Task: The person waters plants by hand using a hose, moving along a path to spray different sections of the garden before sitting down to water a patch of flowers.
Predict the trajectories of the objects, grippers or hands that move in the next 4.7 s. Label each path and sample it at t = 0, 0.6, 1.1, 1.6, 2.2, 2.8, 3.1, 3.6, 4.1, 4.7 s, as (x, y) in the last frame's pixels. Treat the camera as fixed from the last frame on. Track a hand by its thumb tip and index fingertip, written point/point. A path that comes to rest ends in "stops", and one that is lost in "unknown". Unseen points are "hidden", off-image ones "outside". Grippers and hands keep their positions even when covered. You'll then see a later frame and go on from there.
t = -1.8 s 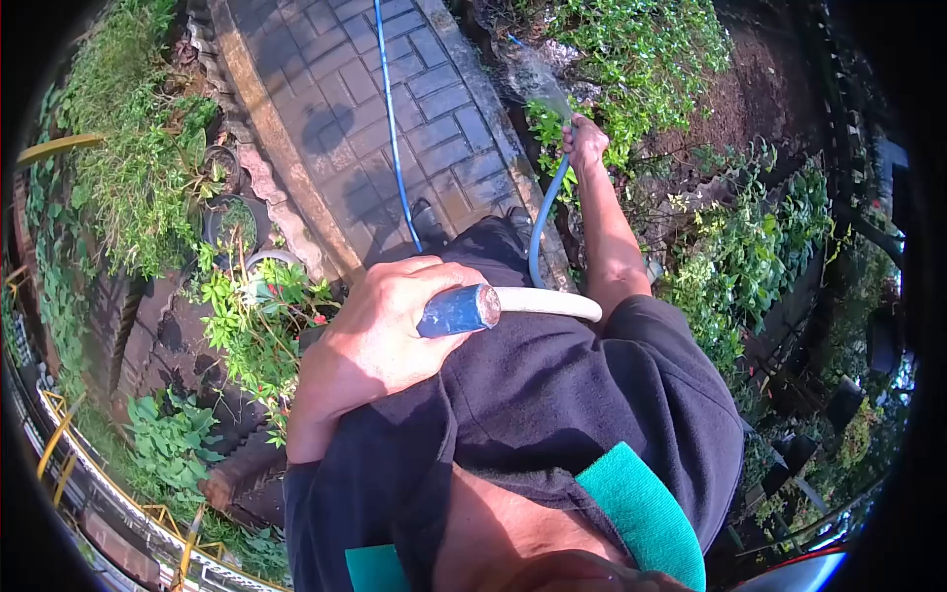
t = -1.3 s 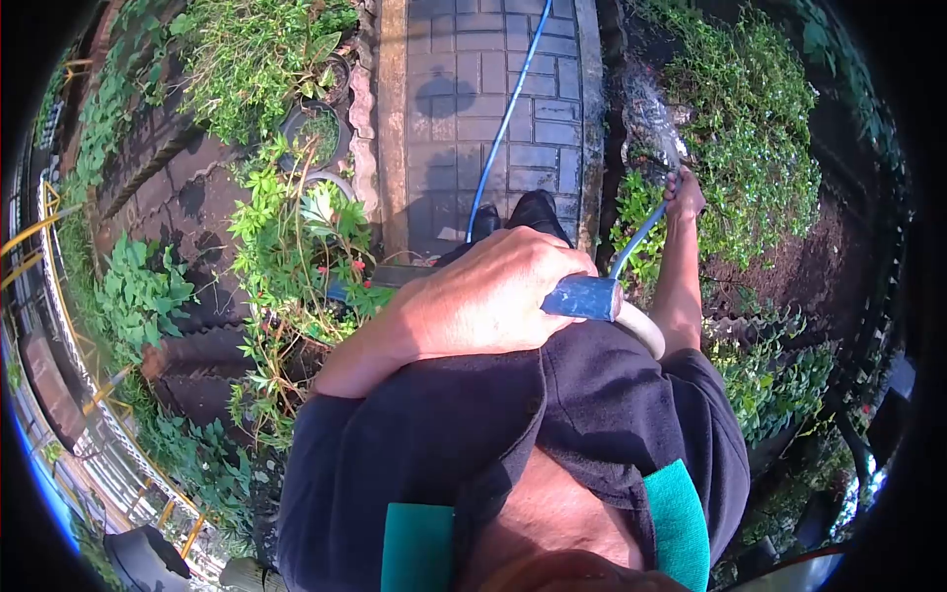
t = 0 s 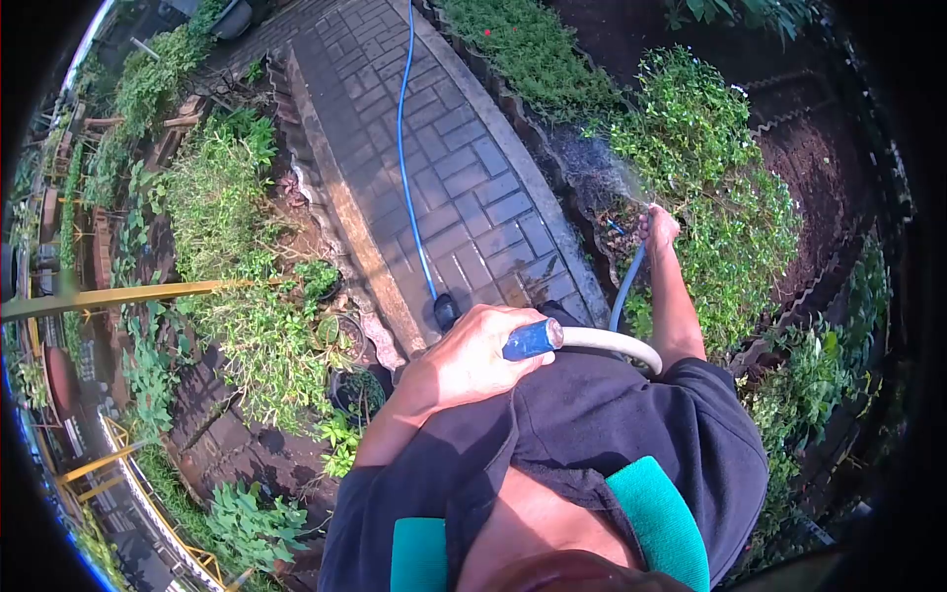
blue and white garden hose: (610, 340) (436, 338) (420, 355) (433, 381) (525, 453) (559, 479) (556, 478) (542, 465) (465, 327) (427, 217)
blue-handled garden tool: (533, 339) (280, 314) (264, 318) (277, 352) (404, 455) (491, 502) (491, 503) (453, 478) (306, 267) (297, 120)
left hand: (550, 361)/(550, 334) (303, 327)/(305, 306) (282, 332)/(285, 314) (296, 368)/(297, 347) (427, 471)/(436, 454) (509, 516)/(524, 500) (508, 517)/(522, 502) (473, 491)/(486, 472) (331, 289)/(339, 261) (314, 131)/(325, 114)
right hand: (651, 204)/(647, 201) (592, 207)/(585, 209) (600, 246)/(597, 248) (610, 264)/(608, 267) (663, 333)/(659, 334) (683, 333)/(678, 333) (679, 328)/(674, 329) (671, 298)/(667, 296) (643, 222)/(639, 223) (607, 159)/(604, 161)

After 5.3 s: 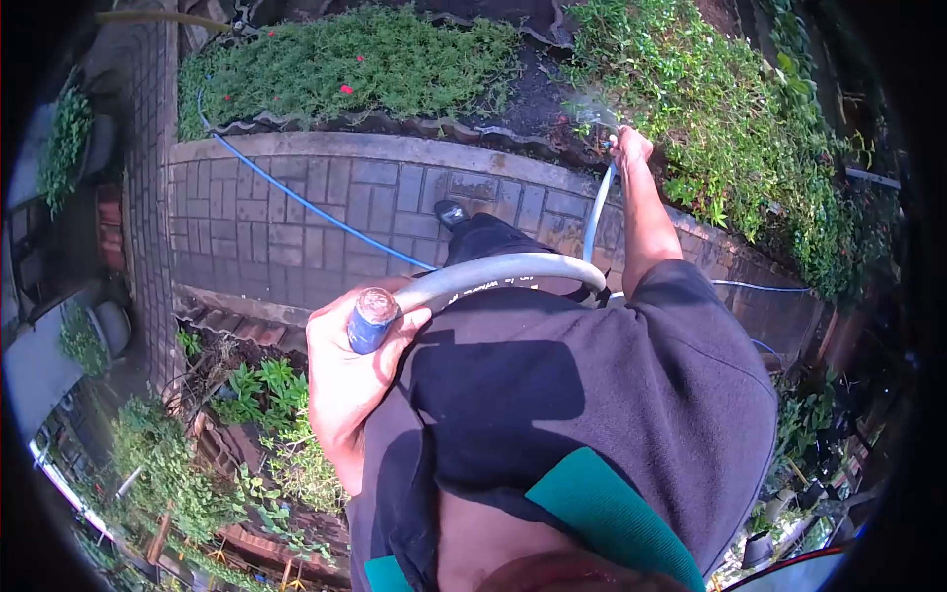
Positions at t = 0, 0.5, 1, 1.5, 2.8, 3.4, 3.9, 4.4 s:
blue and white garden hose: (530, 263) (417, 272) (326, 299) (312, 291) (478, 193) (476, 184) (484, 180) (486, 178)
blue-handled garden tool: (371, 318) (274, 210) (196, 234) (166, 238) (361, 39) (342, 47) (350, 51) (348, 58)
left hand: (424, 320)/(410, 293) (307, 242)/(314, 212) (217, 263)/(224, 242) (188, 263)/(193, 240) (415, 79)/(430, 44) (401, 84)/(403, 58) (406, 82)/(404, 58) (396, 87)/(386, 68)
right hand: (620, 127)/(620, 130) (603, 158)/(600, 158) (549, 187)/(549, 185) (521, 163)/(521, 164) (661, 176)/(658, 178) (642, 162)/(638, 162) (637, 162)/(637, 158) (623, 144)/(622, 142)

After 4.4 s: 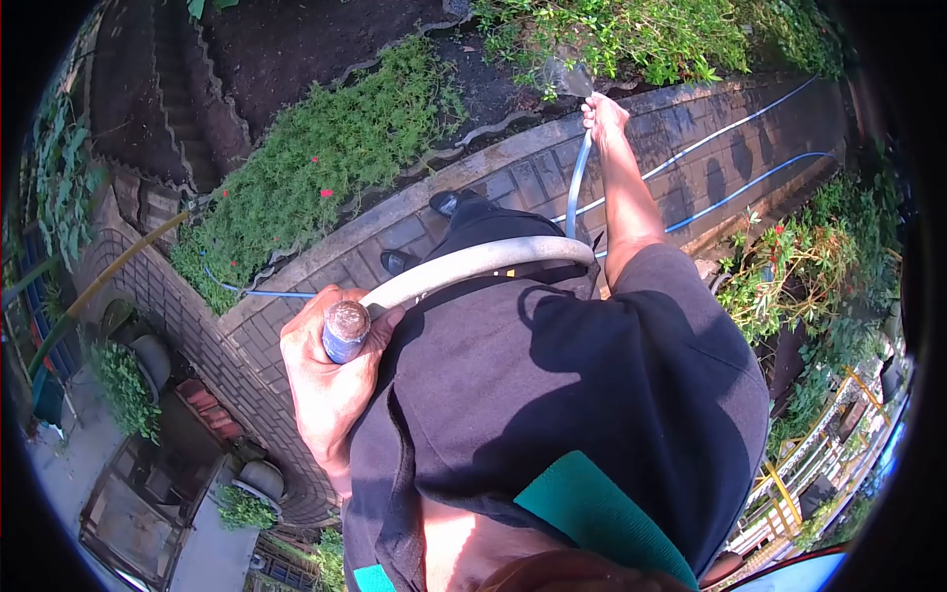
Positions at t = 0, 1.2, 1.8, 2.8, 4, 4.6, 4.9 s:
blue and white garden hose: (506, 253) (499, 263) (489, 262) (446, 274) (443, 306) stops
blue-handled garden tool: (346, 330) (322, 340) (323, 348) (277, 404) (297, 415) (299, 425) (301, 430)
left hand: (400, 322)/(379, 310) (387, 320)/(365, 301) (388, 325)/(368, 300) (318, 367)/(297, 352) (327, 390)/(304, 371) (324, 399)/(301, 383) (327, 405)/(304, 390)
right hand: (593, 96)/(590, 93) (600, 88)/(603, 83) (642, 109)/(642, 105) (486, 84)/(482, 80) (437, 86)/(434, 88) (415, 115)/(410, 113) (409, 140)/(405, 137)

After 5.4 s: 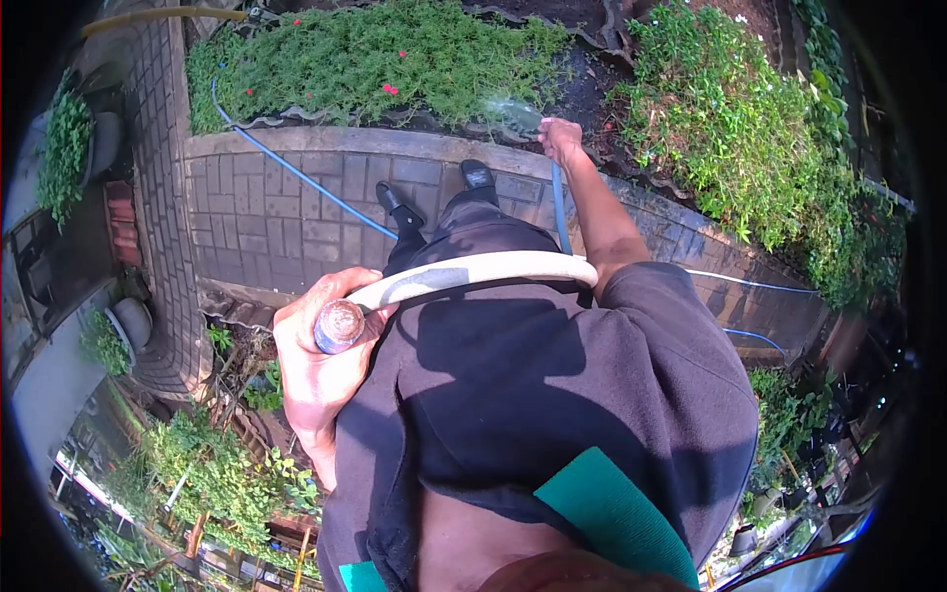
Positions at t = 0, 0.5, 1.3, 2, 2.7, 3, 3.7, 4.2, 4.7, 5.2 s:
blue and white garden hose: (506, 265) (502, 276) (497, 262) (494, 273) (510, 246) (483, 247) (404, 245) (370, 243) (370, 240) (378, 241)
blue-handled garden tool: (339, 326) (346, 327) (328, 339) (334, 359) (336, 355) (309, 364) (269, 382) (250, 396) (250, 388) (251, 380)
left hand: (388, 313)/(376, 281) (392, 315)/(378, 278) (363, 321)/(351, 286) (362, 345)/(341, 311) (348, 347)/(329, 313) (323, 359)/(299, 325) (283, 379)/(247, 356) (255, 386)/(229, 373) (254, 374)/(228, 363) (259, 363)/(231, 347)
right hand: (543, 126)/(541, 121) (557, 86)/(555, 82) (507, 113)/(506, 107) (468, 95)/(462, 91) (463, 67)/(454, 60) (408, 66)/(401, 60) (301, 79)/(297, 76) (275, 117)/(271, 114) (273, 125)/(270, 120) (280, 92)/(278, 86)

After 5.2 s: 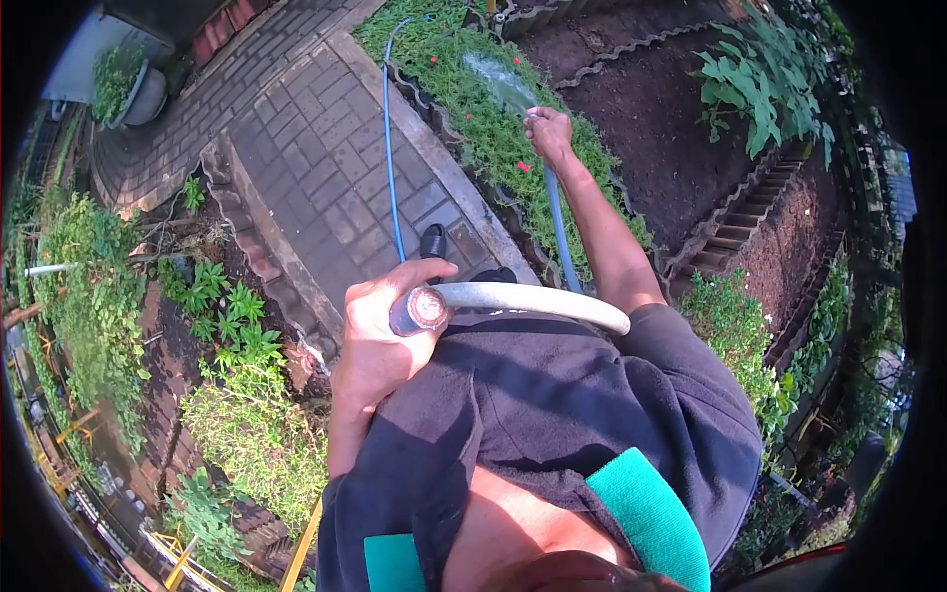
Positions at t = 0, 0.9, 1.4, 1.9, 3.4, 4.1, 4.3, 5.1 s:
blue and white garden hose: (547, 299) (534, 304) (532, 307) (535, 303) (550, 320) (553, 333) (562, 341) (559, 362)
blue-handled garden tool: (419, 311) (403, 326) (403, 322) (411, 312) (463, 321) (507, 328) (527, 333) (544, 356)
left hand: (446, 306)/(447, 269) (429, 323)/(433, 285) (435, 321)/(438, 281) (443, 307)/(451, 268) (492, 321)/(506, 278) (529, 333)/(550, 294) (549, 334)/(570, 298) (559, 356)/(584, 328)
right hand: (527, 119)/(528, 113) (495, 131)/(493, 124) (505, 124)/(503, 118) (533, 109)/(531, 105) (556, 150)/(554, 145) (560, 188)/(559, 184) (586, 196)/(586, 190) (584, 227)/(586, 223)

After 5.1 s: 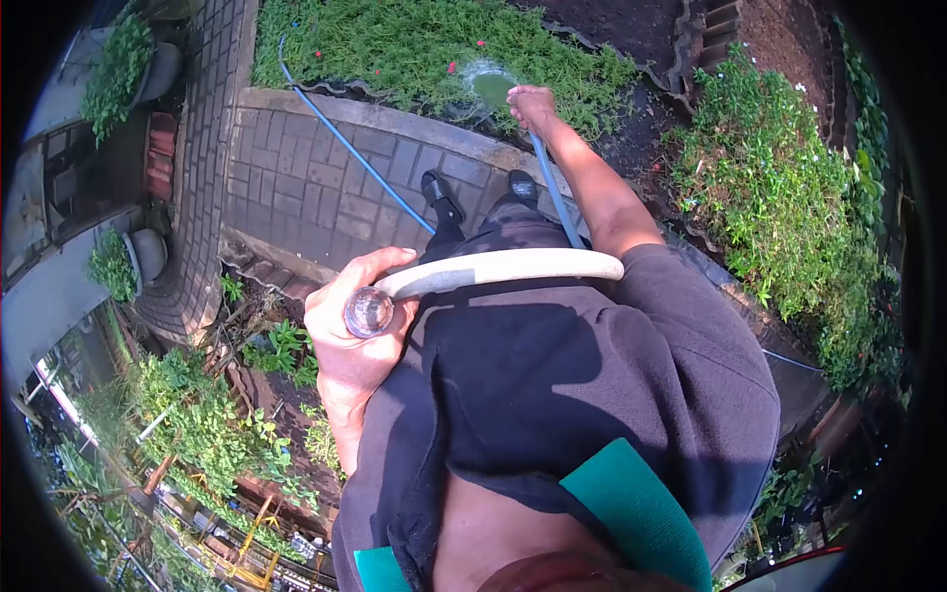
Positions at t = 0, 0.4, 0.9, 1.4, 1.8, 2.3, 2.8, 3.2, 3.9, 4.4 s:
blue and white garden hose: (524, 263) (540, 266) (561, 269) (579, 275) (597, 302) (579, 317) (561, 346) (553, 372) (537, 369) (504, 317)
blue-handled garden tool: (368, 312) (393, 308) (434, 292) (475, 290) (527, 309) (481, 378) (447, 439) (443, 471) (430, 477) (379, 425)
left hand: (409, 295)/(404, 255) (433, 290)/(437, 247) (468, 281)/(482, 236) (496, 279)/(523, 235) (544, 296)/(566, 255) (512, 360)/(524, 323) (477, 420)/(470, 399) (469, 449)/(457, 438) (448, 464)/(433, 451) (400, 402)/(377, 380)
right hand: (511, 98)/(510, 93) (536, 114)/(536, 110) (573, 104)/(574, 100) (635, 121)/(636, 117) (633, 111)/(634, 108) (628, 138)/(628, 134) (606, 169)/(608, 162) (576, 182)/(578, 175) (535, 167)/(535, 160) (411, 151)/(410, 148)

